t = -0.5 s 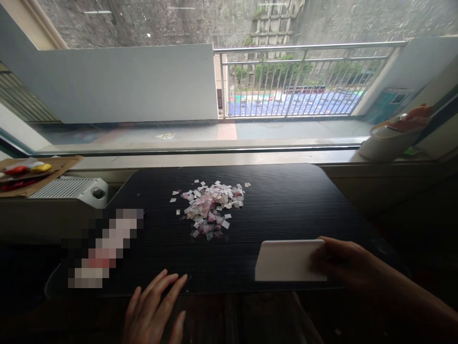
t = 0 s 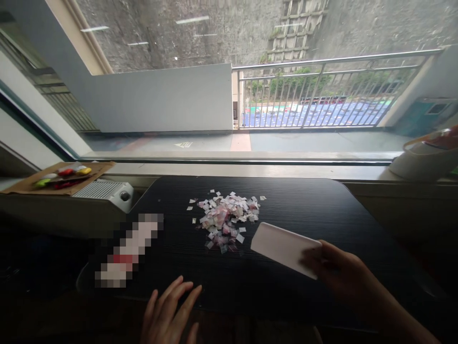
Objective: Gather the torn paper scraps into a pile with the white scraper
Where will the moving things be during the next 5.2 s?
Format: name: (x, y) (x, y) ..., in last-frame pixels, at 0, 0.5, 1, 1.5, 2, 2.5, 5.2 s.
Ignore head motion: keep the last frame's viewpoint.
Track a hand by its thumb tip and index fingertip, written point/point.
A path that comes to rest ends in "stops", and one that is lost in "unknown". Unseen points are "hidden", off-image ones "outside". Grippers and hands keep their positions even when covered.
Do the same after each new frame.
white scraper: (285, 249) (263, 246) (261, 266) (255, 270) (257, 272) (260, 267) (254, 245)
right hand: (304, 261)/(303, 263) (277, 256)/(276, 258) (278, 270)/(278, 273) (272, 271)/(273, 275) (272, 278)/(273, 281) (275, 276)/(273, 276) (275, 260)/(266, 257)

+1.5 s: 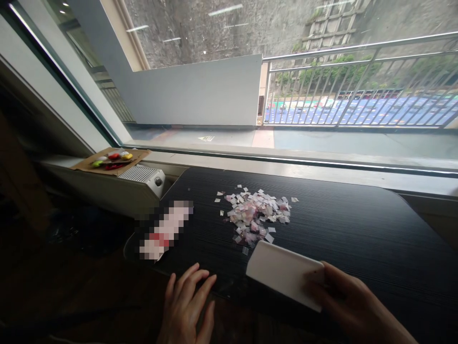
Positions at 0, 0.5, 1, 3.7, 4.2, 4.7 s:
white scraper: (284, 274) (287, 277) (290, 272) (287, 248) (287, 263) (300, 262)
right hand: (306, 279)/(305, 284) (306, 287)/(305, 290) (309, 285)/(304, 285) (312, 269)/(301, 264) (313, 276)/(302, 275) (316, 280)/(313, 277)

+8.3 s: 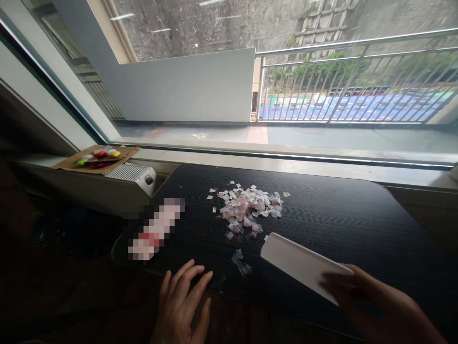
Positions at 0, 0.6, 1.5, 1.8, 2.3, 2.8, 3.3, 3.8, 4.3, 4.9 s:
white scraper: hidden (285, 267) (289, 263) (286, 261) (269, 284) (278, 275) (279, 254) (266, 280) (269, 260) (255, 245)
left hand: (197, 299)/(209, 275) (223, 262)/(234, 243) (204, 278)/(213, 251) (200, 280)/(199, 248) unknown

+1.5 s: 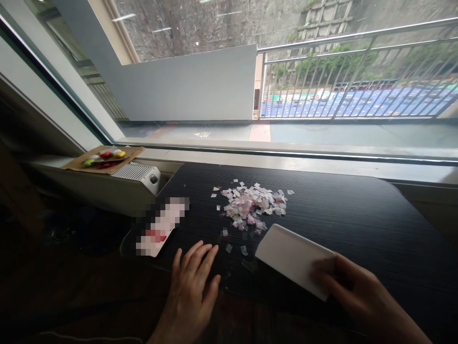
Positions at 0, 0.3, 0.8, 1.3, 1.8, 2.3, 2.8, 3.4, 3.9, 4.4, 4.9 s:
white scraper: (295, 260) (291, 258) (274, 280) (284, 271) (284, 251) (272, 276) (274, 257) (261, 243) (269, 250) (267, 269) (264, 285)
left hand: (211, 274)/(219, 248) (207, 276)/(205, 245) unknown
right hand: (315, 271)/(311, 272) (311, 271)/(307, 272) (294, 284)/(289, 286) (302, 284)/(301, 288) (301, 265)/(299, 264) (291, 279)/(291, 290) (291, 268)/(288, 269) (280, 252)/(278, 255) (287, 256)/(287, 260) (284, 270)/(280, 270) (282, 286)/(283, 293)

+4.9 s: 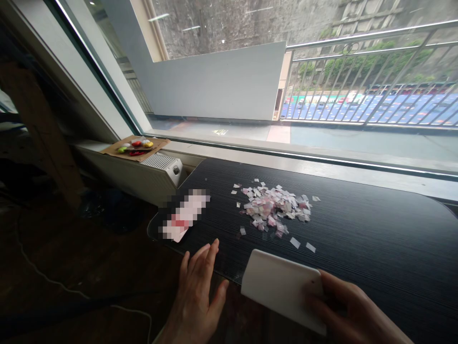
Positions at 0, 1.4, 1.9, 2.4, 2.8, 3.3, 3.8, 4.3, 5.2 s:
white scraper: (283, 290) (268, 260) (270, 304) (342, 266) (328, 253) (349, 244) (339, 267) (359, 305) (366, 310)
left hand: (217, 274)/(216, 243) (213, 279)/(214, 246) (213, 282)/(223, 260) (240, 270)/(257, 256) (250, 261)/(267, 248) unknown
right hand: (304, 294)/(303, 301) (286, 268)/(285, 274) (294, 309)/(291, 317) (365, 291)/(357, 285) (358, 275)/(350, 278) (374, 259)/(367, 259) (365, 278)/(357, 275) (395, 323)/(374, 312) (401, 326)/(388, 322)

